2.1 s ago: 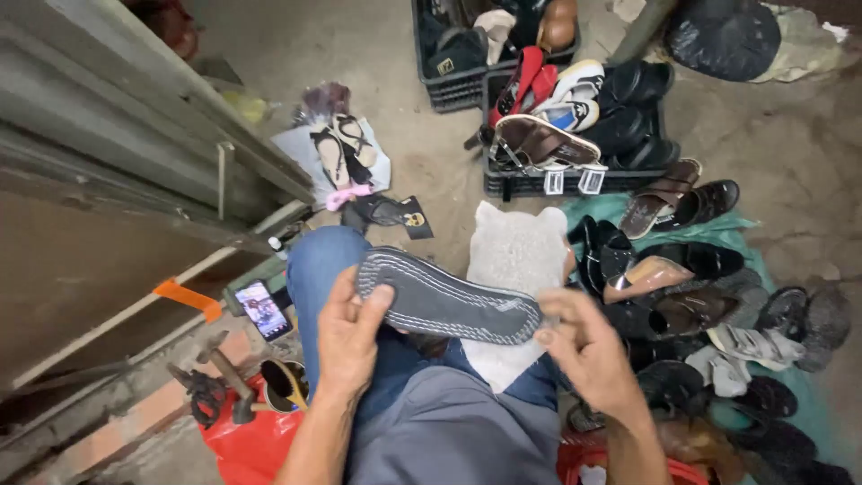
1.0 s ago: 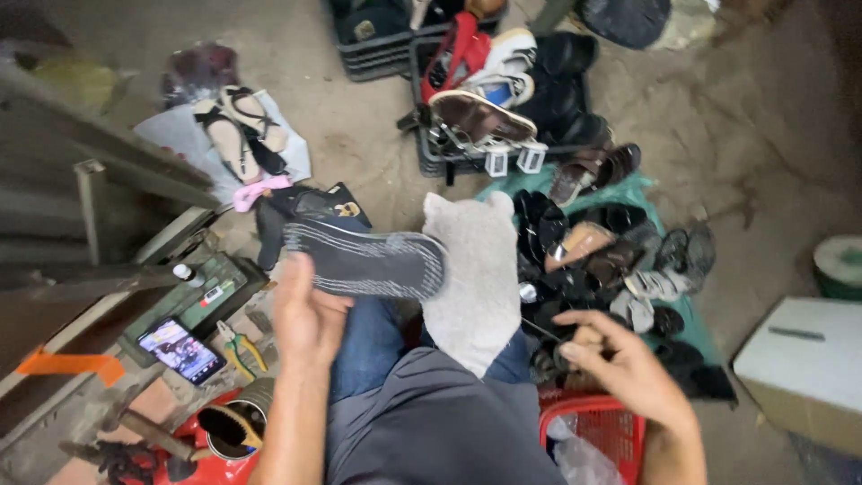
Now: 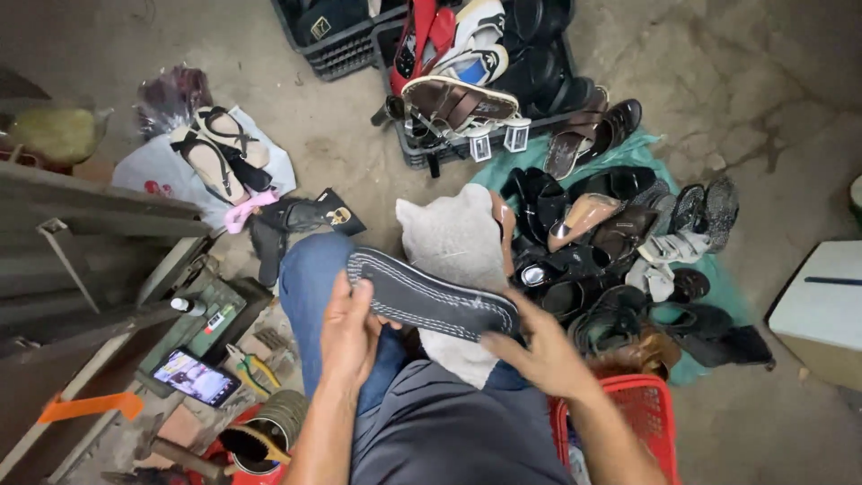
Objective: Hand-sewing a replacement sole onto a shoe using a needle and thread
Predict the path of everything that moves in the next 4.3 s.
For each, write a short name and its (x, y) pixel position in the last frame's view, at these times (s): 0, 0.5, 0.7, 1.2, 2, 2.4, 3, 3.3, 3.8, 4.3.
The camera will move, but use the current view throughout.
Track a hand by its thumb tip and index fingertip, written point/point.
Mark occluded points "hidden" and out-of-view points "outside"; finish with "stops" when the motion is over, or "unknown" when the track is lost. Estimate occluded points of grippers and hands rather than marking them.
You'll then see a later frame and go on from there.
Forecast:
black shoe sole with white stitching: (434, 299) (414, 287) (408, 284) (414, 283) (397, 289) (397, 289) (397, 289) (397, 289) (442, 264) (469, 265)
white sewing thread: hidden hidden hidden (368, 334) (368, 313) (429, 292) (323, 356) (368, 321) (397, 317) (380, 326)
left hand: (368, 281)/(372, 261) (427, 306)/(427, 279) (417, 296)/(419, 296) (318, 330)/(311, 357) (262, 343)/(253, 316) (259, 334)/(246, 302) (153, 423)/(167, 404) (343, 337)/(334, 309) (307, 378)/(313, 371) outside
right hand: (479, 336)/(475, 292) (433, 326)/(441, 283) (419, 327)/(428, 276) (407, 319)/(439, 309) (477, 319)/(465, 314) (595, 268)/(597, 289) (566, 263)/(584, 257) (399, 366)/(415, 274) (501, 276)/(514, 293) (527, 272)/(531, 273)

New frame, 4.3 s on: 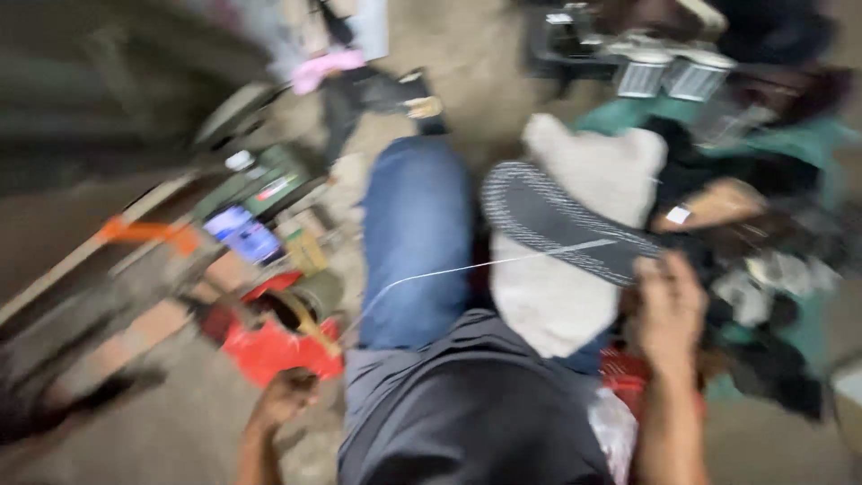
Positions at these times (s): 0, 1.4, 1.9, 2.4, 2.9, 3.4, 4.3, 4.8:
wooden shoe brush: (299, 318) (234, 288) stops
left hand: (318, 401)/(318, 384) (255, 299)/(251, 310) (316, 301)/(302, 293) (247, 338)/(258, 330) (229, 340)/(244, 340) (308, 315)/(297, 317) (320, 314)/(313, 319) (247, 330)/(256, 326)
right hand: (642, 265)/(645, 267) (644, 255)/(644, 276) (641, 254)/(642, 284) (647, 253)/(650, 285) (649, 257)/(648, 279) (650, 258)/(650, 278) (638, 263)/(643, 291) (644, 252)/(641, 274)

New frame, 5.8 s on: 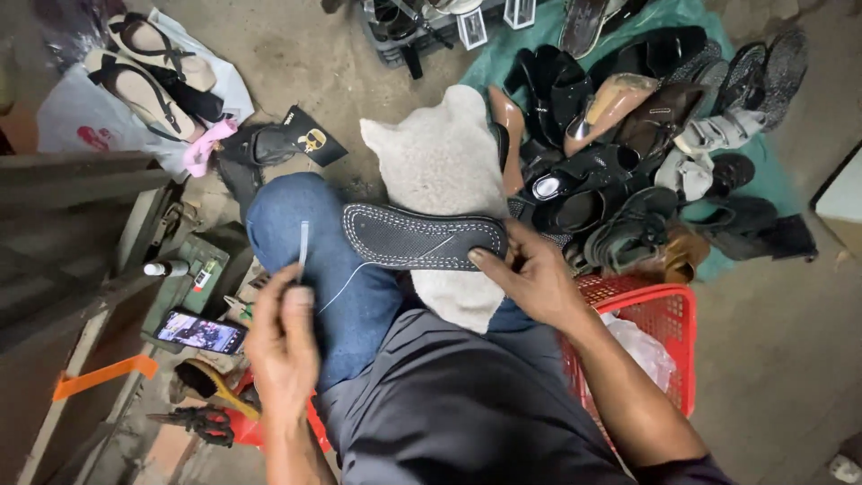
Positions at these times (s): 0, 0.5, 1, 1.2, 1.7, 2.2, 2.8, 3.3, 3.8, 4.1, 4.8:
black shoe sole with white stitching: (424, 238) (428, 236) (427, 236) (426, 236) (406, 247) (392, 248) (385, 260) (382, 265) (371, 272) (371, 272) (411, 238)
white sewing thread: (350, 279) (350, 279) (350, 279) (350, 279) (350, 279) hidden hidden hidden (357, 289) (361, 288) (408, 260)
dark-handled sewing awl: (300, 269) (439, 259) (437, 259) (436, 261) (391, 282) (377, 271) (365, 281) (364, 291) (316, 326) (322, 322) (394, 278)
left hand: (297, 295)/(297, 272) (426, 289)/(437, 259) (427, 289)/(444, 267) (427, 289)/(444, 269) (367, 317)/(390, 282) (364, 286)/(392, 270) (370, 284)/(376, 287) (378, 296)/(377, 289) (343, 322)/(323, 340) (338, 319)/(347, 339) (397, 275)/(393, 295)
right hand: (476, 255)/(504, 264) (479, 255)/(494, 256) (480, 254)/(484, 241) (479, 258)/(485, 245) (420, 292)/(435, 270) (388, 304)/(407, 273) (425, 298)/(414, 300) (408, 289)/(376, 260) (438, 306)/(424, 311) (417, 342)/(417, 327) (454, 274)/(469, 265)

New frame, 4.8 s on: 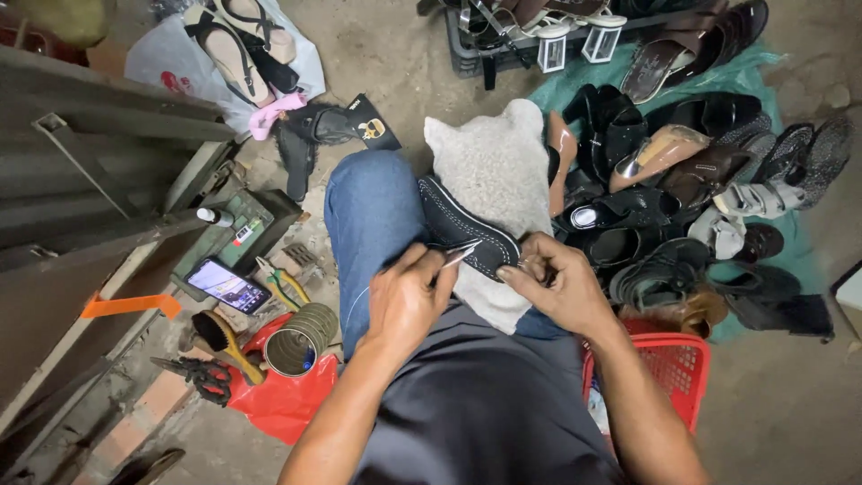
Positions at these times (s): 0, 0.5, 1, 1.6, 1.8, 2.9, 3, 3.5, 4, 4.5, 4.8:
black shoe sole with white stitching: (467, 229) (469, 230) (469, 229) (467, 233) (467, 230) (476, 223) (477, 222) (477, 220) (475, 221) (447, 232) (444, 233)
white sewing thread: (465, 248) (471, 253) (328, 297) (538, 239) (553, 239) (397, 266) (397, 266) (397, 266) (436, 248) (480, 227) (471, 243)
dark-handled sewing awl: (448, 261) (428, 297) (120, 377) (468, 290) (475, 293) (481, 250) (484, 249) (485, 248) (463, 251) hidden hidden
left hand: (453, 259)/(443, 278) (458, 304)/(450, 309) (113, 369)/(126, 393) (464, 287)/(476, 266) (466, 285)/(478, 263) (474, 277)/(493, 259) (475, 275)/(498, 260) (474, 274)/(500, 258) (459, 266)/(485, 255) (423, 274)/(443, 245) (420, 284)/(437, 267)
right hand: (502, 272)/(517, 266) (503, 273)/(520, 266) (501, 270)/(532, 275) (577, 240)/(582, 243) (637, 237)/(632, 257) (516, 258)/(537, 270) (516, 256)/(534, 268) (515, 256)/(533, 269) (503, 270)/(522, 271) (537, 228)/(535, 238) (485, 258)/(485, 243)

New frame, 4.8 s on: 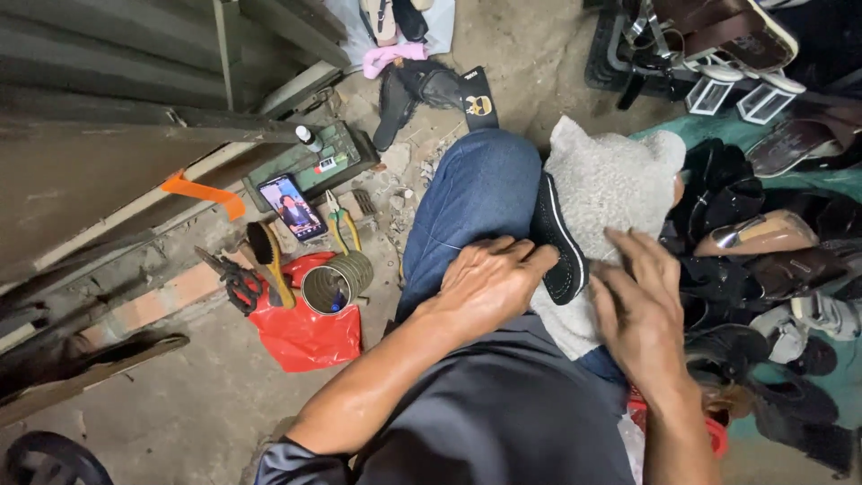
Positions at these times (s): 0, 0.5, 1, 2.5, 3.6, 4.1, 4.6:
black shoe sole with white stitching: (558, 240) (552, 242) (555, 243) (561, 240) (575, 245) stops
white sewing thread: (593, 263) (587, 283) (585, 271) (548, 257) (486, 263) (479, 267) (487, 270)
dark-handled sewing awl: hidden hidden hidden (515, 263) (364, 269) (320, 320) hidden
left hand: (509, 280)/(537, 270) (516, 276)/(524, 278) (536, 269)/(529, 276) (530, 263)/(539, 245) (375, 283)/(376, 284) (333, 326)/(335, 337) (294, 221)/(269, 200)
right hand: (589, 281)/(594, 266) (593, 299)/(584, 294) (588, 277)/(577, 257) (562, 295)/(590, 259) (606, 294)/(615, 298) (603, 291)/(611, 299) (602, 296)/(615, 314)

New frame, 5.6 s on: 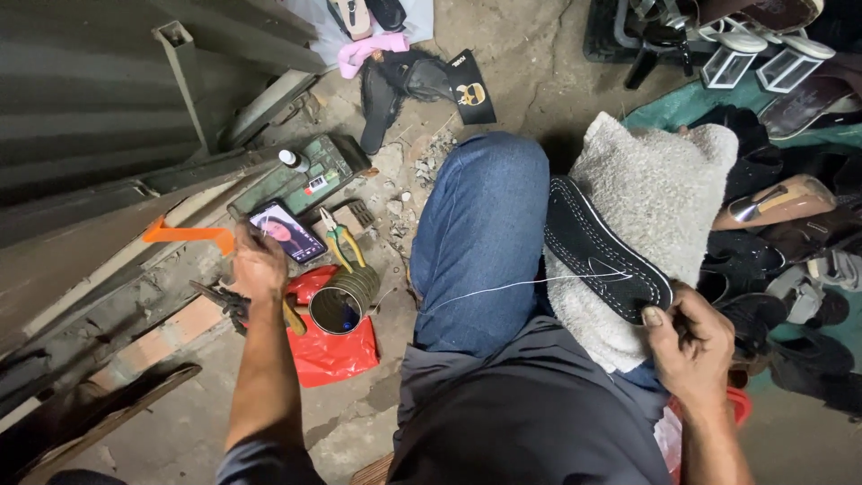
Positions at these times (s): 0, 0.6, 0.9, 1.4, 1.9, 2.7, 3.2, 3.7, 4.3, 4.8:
black shoe sole with white stitching: (603, 253) (603, 249) (600, 251) (619, 261) (621, 264) (615, 250) (621, 253) (620, 252) (618, 254) (604, 255)
white sewing thread: (505, 287) (505, 287) (604, 284) (687, 289) (740, 330) (682, 367) (682, 367) (682, 367) (735, 363) (782, 358)
dark-handled sewing awl: hidden (571, 305) (596, 318) (613, 328) (620, 342) (625, 288) (626, 295) (629, 295) (606, 289) hidden
left hand: (263, 239)/(243, 217) (572, 300)/(579, 253) (602, 314)/(607, 311) (619, 315)/(641, 298) (616, 323)/(648, 302) (606, 312)/(626, 287) (623, 322)/(651, 306) (621, 324)/(657, 305) (596, 314)/(635, 292) (554, 304)/(609, 271)
right hand: (652, 311)/(671, 338) (649, 303)/(666, 329) (636, 307)/(646, 310) (675, 298)/(698, 260) (742, 313)/(721, 296) (659, 304)/(668, 317) (665, 302)/(669, 312) (665, 303)/(667, 312) (634, 302)/(656, 317) (735, 290)/(734, 287)

